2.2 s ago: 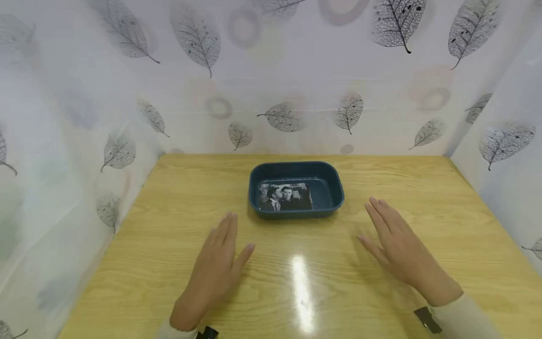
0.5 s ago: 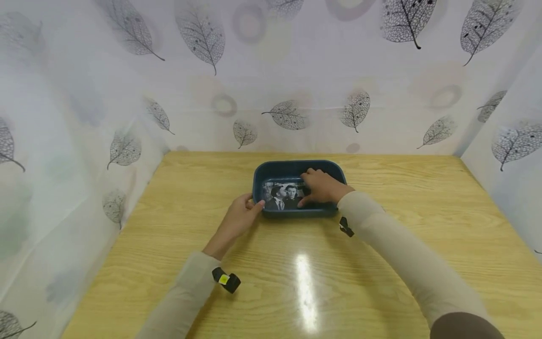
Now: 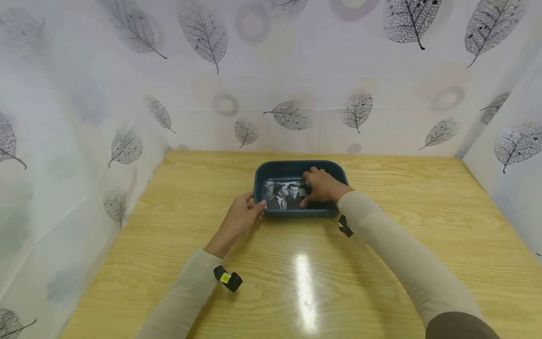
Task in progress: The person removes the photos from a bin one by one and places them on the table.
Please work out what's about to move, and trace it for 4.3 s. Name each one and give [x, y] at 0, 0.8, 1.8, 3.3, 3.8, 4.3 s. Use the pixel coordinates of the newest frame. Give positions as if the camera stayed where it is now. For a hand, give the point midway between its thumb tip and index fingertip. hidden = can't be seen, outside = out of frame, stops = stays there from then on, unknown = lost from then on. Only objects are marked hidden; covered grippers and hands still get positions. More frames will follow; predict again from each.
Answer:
black-and-white photo of two men in suits: [288, 195] [292, 192] [338, 165] [391, 198] stops
right hand: [301, 192] [306, 178] [355, 150] [404, 186] [401, 189] [402, 190]

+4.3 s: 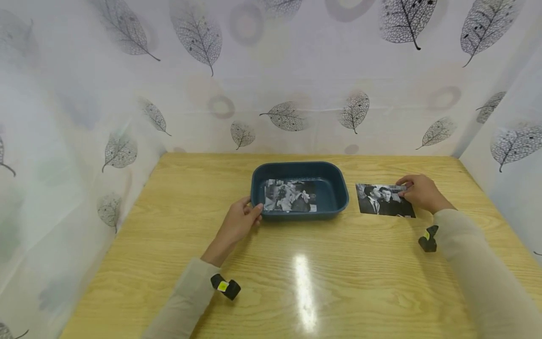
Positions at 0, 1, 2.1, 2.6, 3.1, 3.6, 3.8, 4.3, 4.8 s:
black-and-white photo of a crowded scene: [290, 195] [290, 195] [290, 195] [290, 195] [291, 195] [293, 192] [292, 192] [296, 186] [324, 174]
right hand: [399, 191] [393, 164] [306, 182] [305, 192] [306, 191] [308, 185] [309, 181] [315, 173] [344, 160]

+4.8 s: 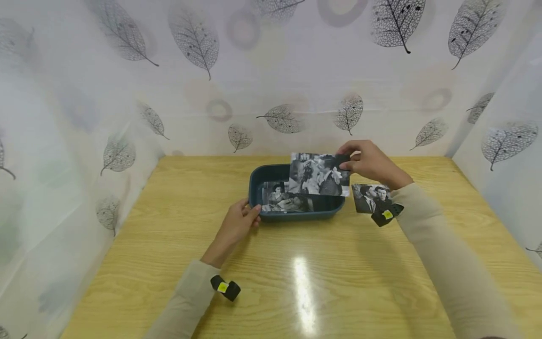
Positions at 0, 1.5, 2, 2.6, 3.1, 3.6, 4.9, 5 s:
black-and-white photo of a crowded scene: [319, 174] [373, 231] [373, 236] [372, 235] [370, 234] [364, 237] stops
right hand: [339, 161] [390, 220] [388, 225] [389, 225] [388, 225] [387, 215] [304, 187] [302, 189]

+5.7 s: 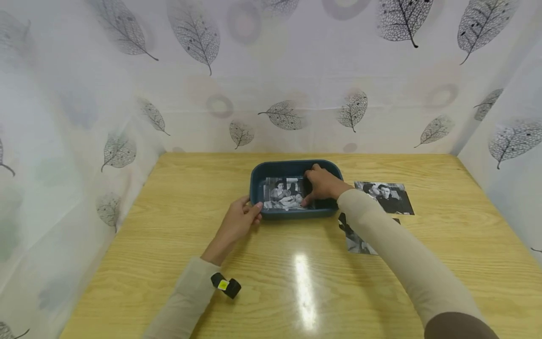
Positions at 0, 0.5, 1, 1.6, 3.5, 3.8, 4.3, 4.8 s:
black-and-white photo of seated and reclining people: [289, 193] [290, 191] [293, 186] [324, 172] hidden [442, 239] stops
right hand: [302, 190] [304, 182] [309, 173] [343, 156] unknown

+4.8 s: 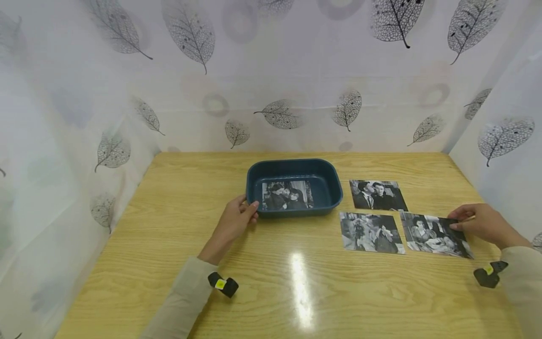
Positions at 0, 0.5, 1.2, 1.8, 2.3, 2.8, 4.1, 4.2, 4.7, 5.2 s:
black-and-white photo of a couple in dark clothes: [287, 195] [287, 195] [287, 195] [287, 195] [286, 194] [288, 192] [324, 189] [328, 196] [320, 234] [313, 251]
right hand: [452, 224] [446, 198] [341, 166] [301, 188] [298, 192] [301, 185] [348, 175] [349, 181] [338, 215] [330, 233]

